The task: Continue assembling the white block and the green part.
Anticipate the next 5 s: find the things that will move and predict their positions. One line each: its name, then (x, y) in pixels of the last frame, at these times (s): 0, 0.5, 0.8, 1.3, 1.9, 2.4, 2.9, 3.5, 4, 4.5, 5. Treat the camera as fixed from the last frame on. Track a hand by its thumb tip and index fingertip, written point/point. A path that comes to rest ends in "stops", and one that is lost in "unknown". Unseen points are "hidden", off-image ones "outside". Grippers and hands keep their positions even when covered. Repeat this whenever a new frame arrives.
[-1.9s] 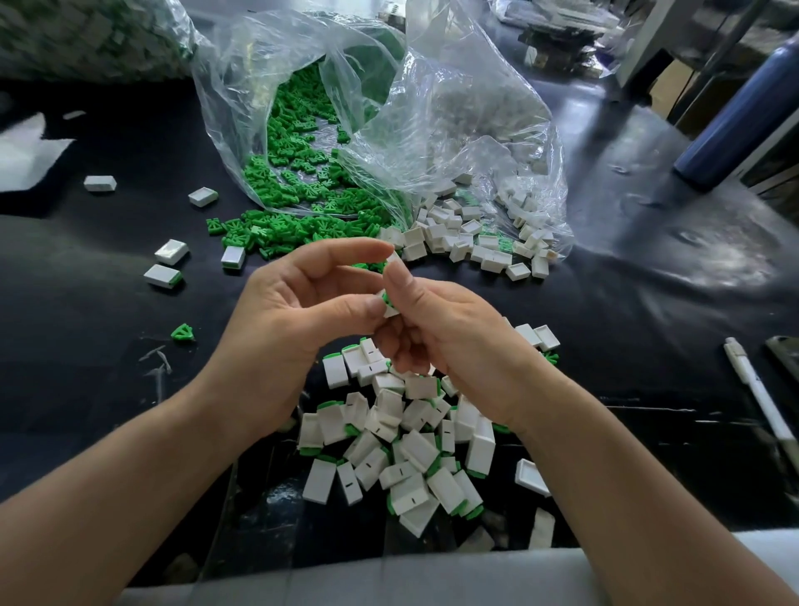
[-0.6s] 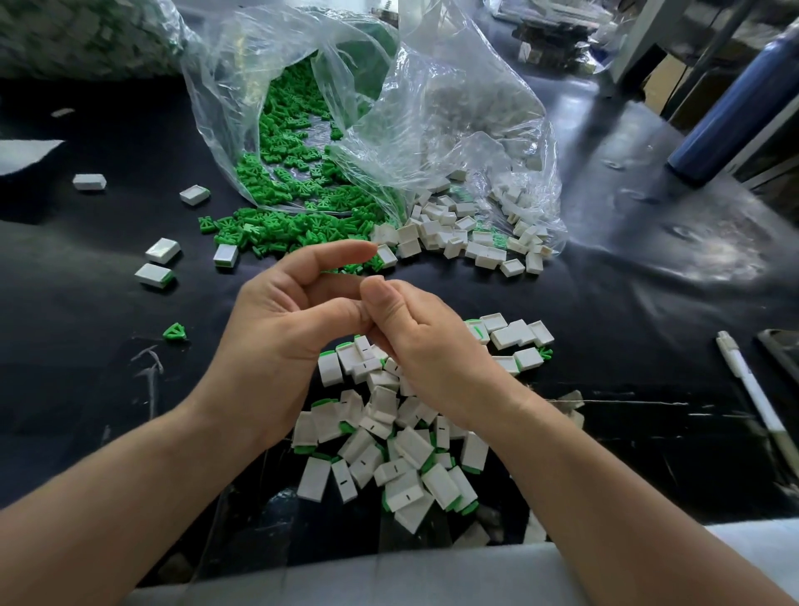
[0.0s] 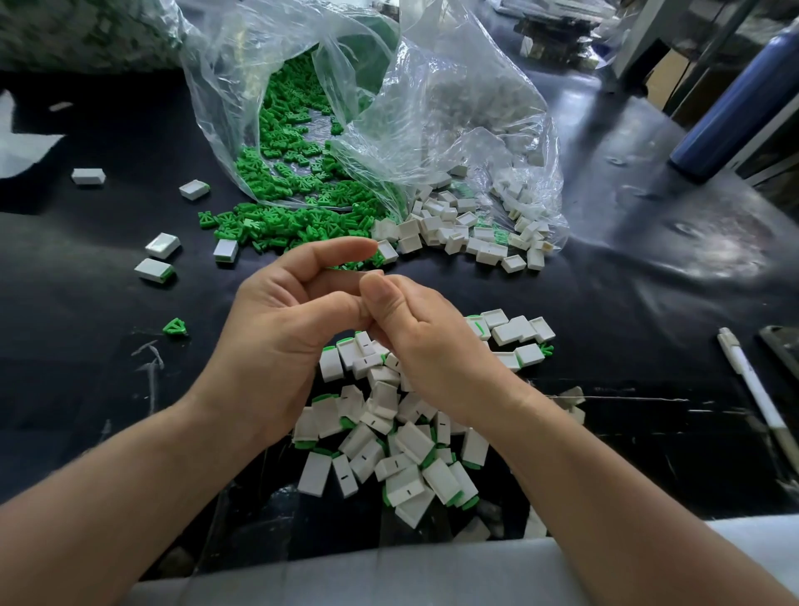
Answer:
white block with green insert: hidden hidden (374, 306) (372, 307) (369, 309) (374, 295) (379, 306) (383, 377) stops
white plastic block: (387, 252) (387, 252) (387, 252) (387, 252) (387, 252) (387, 252) (387, 252) (390, 266) (392, 275) (326, 274) (328, 273)
green plastic insert: hidden hidden hidden hidden hidden hidden hidden hidden (346, 300) (346, 300) (374, 291)
left hand: (371, 313)/(382, 254) (373, 312)/(384, 257) (369, 307)/(378, 242) (372, 313)/(375, 255) (371, 310)/(374, 247) (378, 304)/(370, 242) (394, 317)/(384, 249) (363, 283)/(365, 258) (351, 278)/(349, 248) (330, 269)/(321, 239) (330, 279)/(336, 253)
right hand: (352, 267)/(336, 292) (352, 267)/(327, 294) (364, 257)/(363, 331) (356, 279)/(323, 302) (361, 268)/(312, 282) (388, 260)/(389, 274) (374, 287)/(383, 306) (385, 275)/(375, 225) (386, 278)/(384, 238) (353, 294)/(337, 257) (360, 311)/(343, 293)

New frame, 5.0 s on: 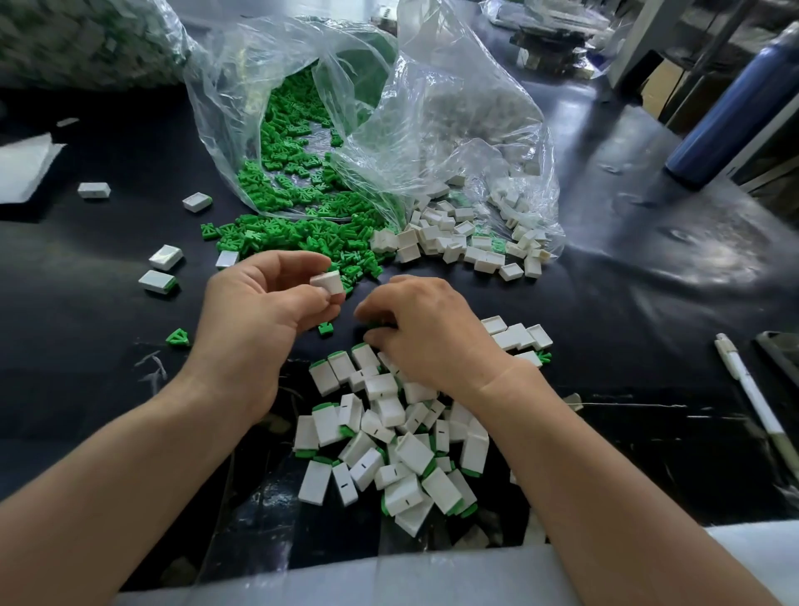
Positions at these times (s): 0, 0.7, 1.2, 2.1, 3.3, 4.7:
white plastic block: (327, 284) (362, 296) (367, 299) (371, 306) (366, 333) (378, 296)
green plastic insert: (372, 301) (417, 285) (398, 287) (383, 303) (377, 333) (388, 292)
left hand: (329, 289)/(334, 264) (365, 303)/(366, 289) (370, 306)/(370, 291) (372, 314)/(368, 291) (382, 348)/(381, 290) (384, 300)/(382, 247)
right hand: (359, 320)/(342, 303) (420, 254)/(404, 276) (390, 269)/(381, 277) (377, 294)/(379, 293) (372, 327)/(387, 345) (377, 251)/(352, 330)

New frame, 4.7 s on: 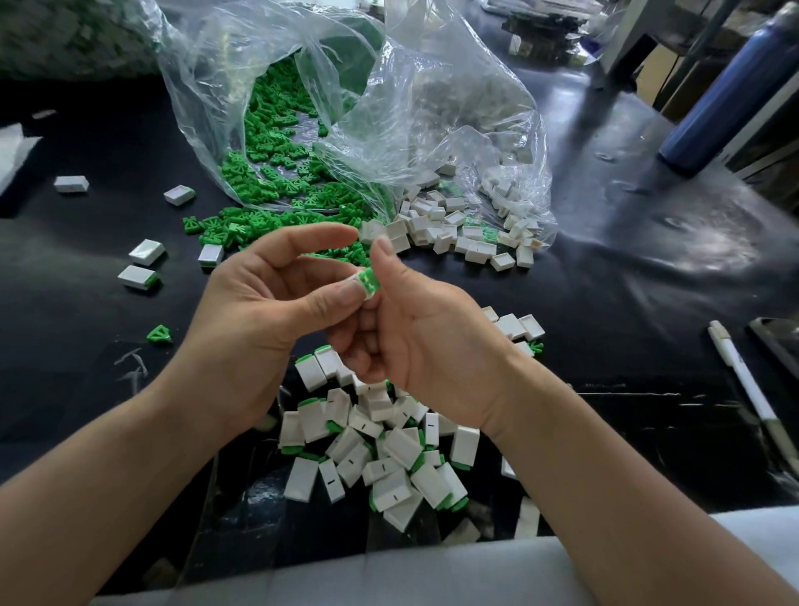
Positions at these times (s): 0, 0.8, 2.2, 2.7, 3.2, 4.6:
white plastic block: (360, 286) (357, 304) hidden hidden (352, 311) (377, 334)
green plastic insert: (368, 281) hidden hidden hidden hidden (394, 329)
left hand: (365, 290)/(364, 236) (367, 318)/(370, 249) (352, 312)/(362, 246) (352, 311)/(362, 247) (352, 305)/(358, 239) (325, 279)/(326, 260)
right hand: (360, 240)/(335, 322) (341, 271)/(341, 320) (338, 272)/(315, 300) (341, 273)/(319, 298) (344, 267)/(321, 316) (427, 264)/(426, 219)

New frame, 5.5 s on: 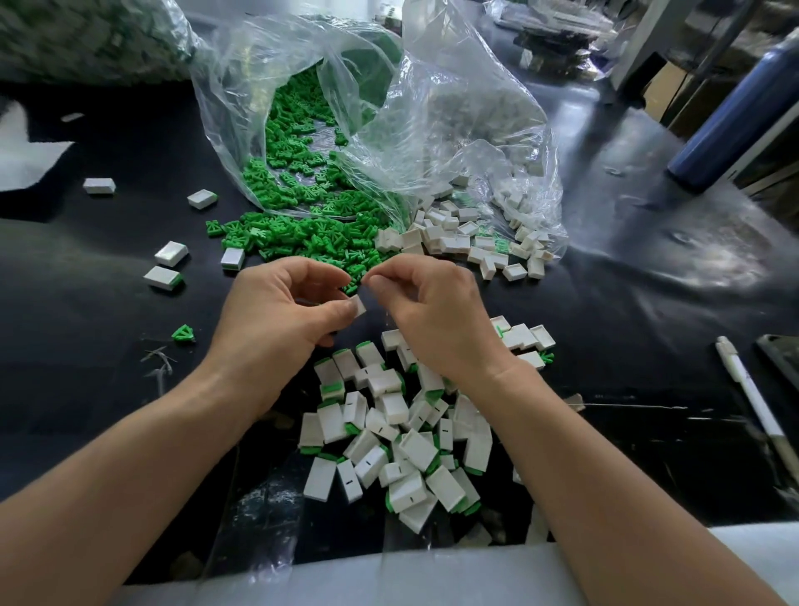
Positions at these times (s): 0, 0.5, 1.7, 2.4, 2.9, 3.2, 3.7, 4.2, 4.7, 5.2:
white plastic block: (357, 306) (357, 303) (369, 305) (375, 321) (373, 322) (388, 310) (381, 301) (381, 309) (381, 315) hidden
green plastic insert: hidden hidden (378, 300) (382, 318) (393, 308) (400, 300) (388, 295) (377, 296) hidden hidden
left hand: (366, 302)/(356, 282) (364, 300)/(354, 277) (383, 312)/(377, 276) (386, 329)/(381, 276) (392, 346)/(393, 270) (392, 325)/(394, 264) (400, 326)/(387, 251) (376, 305)/(388, 258) (378, 310)/(394, 257) (375, 316)/(382, 251)
right hand: (368, 277)/(357, 276) (379, 279)/(377, 275) (372, 293)/(383, 289) (378, 303)/(398, 336) (377, 312)/(403, 340) (407, 258)/(368, 345) (379, 257)/(362, 326) (368, 266)/(370, 324) (372, 275)/(371, 337) (361, 278)/(340, 293)

